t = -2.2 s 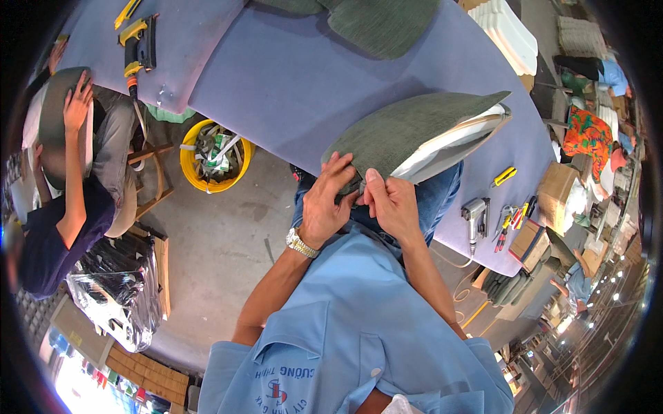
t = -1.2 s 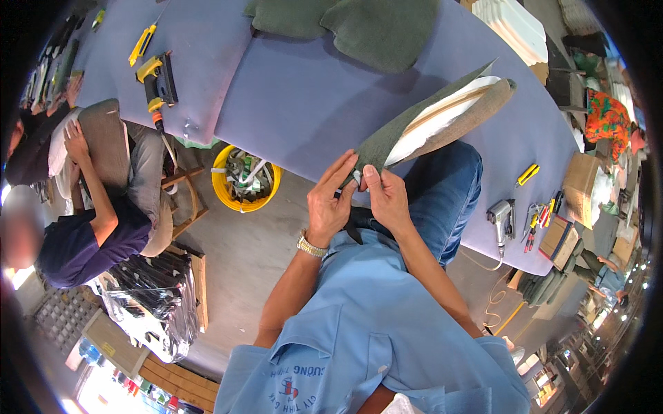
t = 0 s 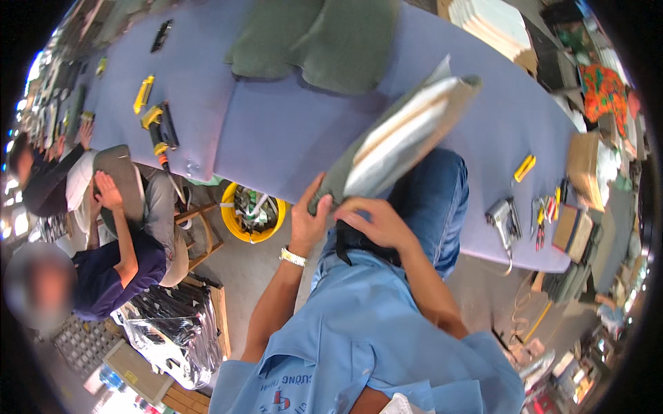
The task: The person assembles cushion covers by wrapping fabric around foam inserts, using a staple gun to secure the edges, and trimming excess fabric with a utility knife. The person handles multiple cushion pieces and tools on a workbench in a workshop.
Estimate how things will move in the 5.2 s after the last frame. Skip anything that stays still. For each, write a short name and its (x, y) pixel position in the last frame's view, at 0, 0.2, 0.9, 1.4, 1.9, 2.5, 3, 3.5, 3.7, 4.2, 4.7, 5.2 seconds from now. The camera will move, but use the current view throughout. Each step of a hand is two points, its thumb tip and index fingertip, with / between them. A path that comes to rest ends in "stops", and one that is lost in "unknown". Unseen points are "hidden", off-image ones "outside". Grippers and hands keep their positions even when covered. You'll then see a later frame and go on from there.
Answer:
green fabric cushion with white lining: (397, 140) (398, 155) (386, 155) (402, 156) (398, 161) (403, 156) (404, 156) (414, 170) (419, 169) (399, 183) (340, 205) (361, 183)
silver pneumatic staple gun: (503, 219) (499, 216) (499, 185) (415, 226) (392, 233) (372, 243) (471, 231) (482, 194) stops
left hand: (331, 198)/(323, 176) (339, 204)/(327, 181) (351, 202)/(336, 176) (358, 207)/(340, 179) (354, 215)/(341, 181) (350, 224)/(341, 183) (347, 213)/(335, 180) (361, 244)/(359, 209) (360, 247)/(360, 212) (334, 263)/(329, 228) (301, 302)/(285, 263) (367, 217)/(355, 159)
right hand: (354, 213)/(351, 213) (485, 208)/(488, 198) (469, 151)/(477, 136) (391, 248)/(397, 229) (375, 253)/(380, 229) (364, 259)/(364, 231) (448, 242)/(459, 231) (492, 157)/(492, 155) (480, 142)/(483, 149) (467, 143)/(468, 155) (382, 153)/(390, 161) (385, 166)/(394, 174)

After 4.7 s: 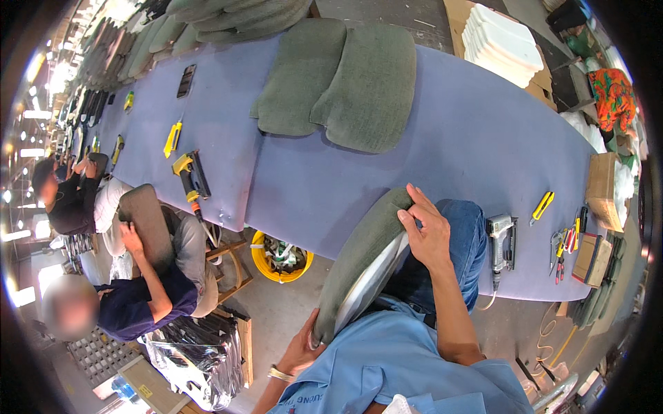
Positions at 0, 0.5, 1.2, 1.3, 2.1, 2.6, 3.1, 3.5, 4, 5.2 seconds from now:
green fabric cushion with white lining: (365, 261) (383, 242) (386, 240) (382, 243) (380, 244) (382, 254) (378, 250) (377, 241) stops
silver pneumatic staple gun: (501, 238) (501, 238) (501, 238) (501, 238) (501, 238) (501, 234) (473, 235) (433, 235) stops
left hand: (328, 344)/(314, 309) (389, 272)/(378, 218) (385, 251)/(397, 216) (388, 240)/(390, 204) (396, 222)/(386, 186) (404, 220)/(391, 188) (405, 220)/(392, 189) (401, 226)/(393, 188) (404, 233)/(395, 191) (395, 234)/(380, 197)
right hand: (402, 215)/(410, 220) (405, 226)/(413, 232) (404, 225)/(411, 233) (404, 222)/(410, 230) (427, 222)/(427, 218) (494, 243)/(512, 218) (466, 250)/(469, 204) (429, 260)/(425, 208) stops

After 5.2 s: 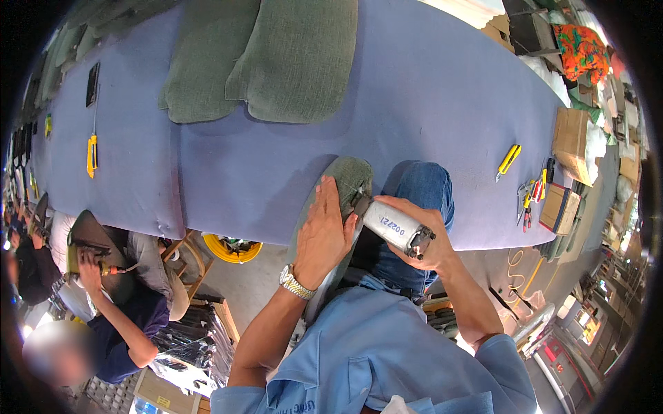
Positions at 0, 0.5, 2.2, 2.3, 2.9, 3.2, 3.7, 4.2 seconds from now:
green fabric cushion with white lining: (329, 226) (328, 222) (333, 233) (332, 230) (332, 227) (333, 230) (335, 233) (322, 250)
silver pneumatic staple gun: (395, 226) (389, 221) (393, 246) (389, 245) (386, 246) (391, 259) (432, 240) (455, 204)
left hand: (350, 218)/(326, 178) (352, 219)/(328, 180) (350, 237)/(324, 199) (351, 237)/(325, 197) (345, 236)/(325, 193) (346, 241)/(327, 197) (341, 226)/(318, 191) (358, 214)/(348, 169)
right hand: (390, 250)/(381, 196) (385, 249)/(378, 197) (386, 258)/(374, 218) (383, 264)/(375, 216) (379, 272)/(372, 219) (386, 283)/(373, 229) (421, 249)/(428, 204) (462, 174)/(458, 149)

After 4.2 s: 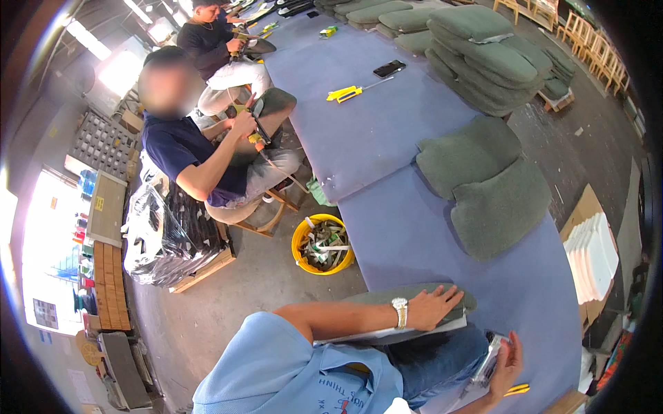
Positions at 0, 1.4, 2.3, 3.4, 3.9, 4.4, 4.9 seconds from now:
green fabric cushion with white lining: (392, 313) (429, 313) (428, 310) (423, 312) (419, 311) (429, 317) (426, 318)
left hand: (434, 319)/(461, 292) (415, 331)/(444, 300) (409, 323)/(435, 298) (411, 326)/(438, 298) (408, 325)/(435, 296) (404, 327)/(431, 301) (396, 320)/(425, 298)
right hand: (502, 355)/(514, 339) outside unknown

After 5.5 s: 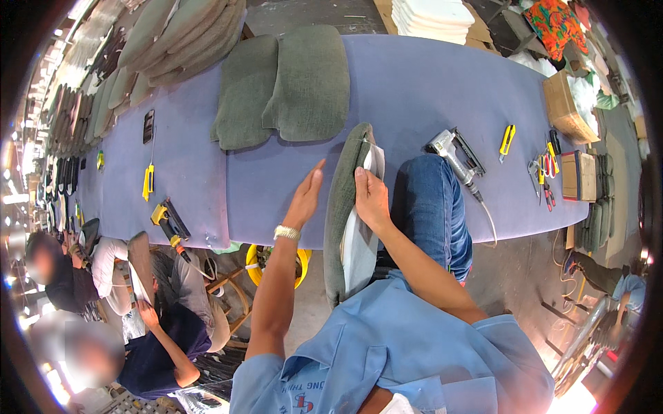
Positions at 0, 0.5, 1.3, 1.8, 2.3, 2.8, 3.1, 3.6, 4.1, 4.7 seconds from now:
green fabric cushion with white lining: (352, 212) (341, 208) (351, 197) (356, 206) (362, 182) (360, 202) (358, 206) (358, 203) (354, 207) (357, 213)
silver pneumatic staple gun: (456, 155) (456, 155) (453, 151) (460, 164) (421, 169) (421, 169) (462, 146) (460, 146) (457, 145) (467, 138)
left hand: (321, 173)/(324, 164) (335, 174)/(328, 159) (351, 184)/(326, 165) (358, 176)/(336, 164) (360, 170)/(337, 157) (361, 166)/(340, 155) (362, 168)/(340, 156) (358, 169)/(338, 158) stops
right hand: (359, 169)/(359, 185) (344, 166)/(339, 181) (448, 160)/(459, 144) (444, 141)/(448, 131) outside (400, 116)/(391, 102) (469, 161)/(473, 147) (463, 151)/(464, 134) (458, 150)/(461, 135) (457, 139)/(461, 126)

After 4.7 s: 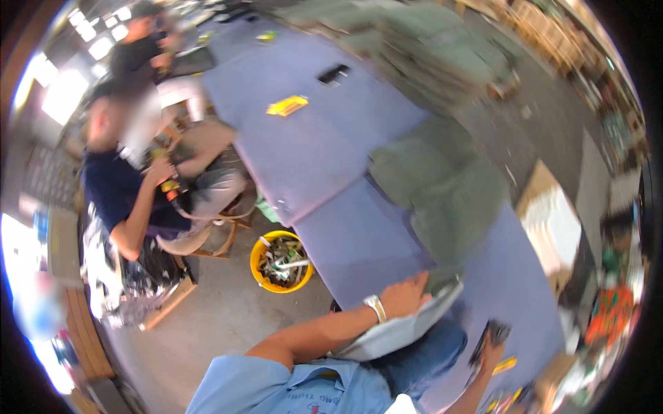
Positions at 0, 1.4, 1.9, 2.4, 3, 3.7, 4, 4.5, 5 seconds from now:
green fabric cushion with white lining: (399, 319) (410, 309) (408, 311) (389, 317) (391, 351) (391, 351) (391, 351) (391, 351) (385, 330)
silver pneumatic staple gun: (492, 339) (437, 330) (436, 340) (443, 316) (446, 315) (450, 315) (444, 314) (431, 296) (442, 310)
left hand: (429, 297)/(424, 272) (417, 310)/(421, 275) (415, 313)/(422, 277) (418, 311)/(426, 280) outside outside outside (359, 282)/(367, 279) (335, 303)/(337, 310)
right hand: (488, 335)/(498, 329) (430, 333)/(438, 321) (428, 340)/(436, 326) (432, 320)/(435, 313) (434, 316)/(442, 307) (433, 320)/(441, 313) (431, 321)/(437, 316) (415, 306)/(425, 299) (425, 320)/(432, 315)

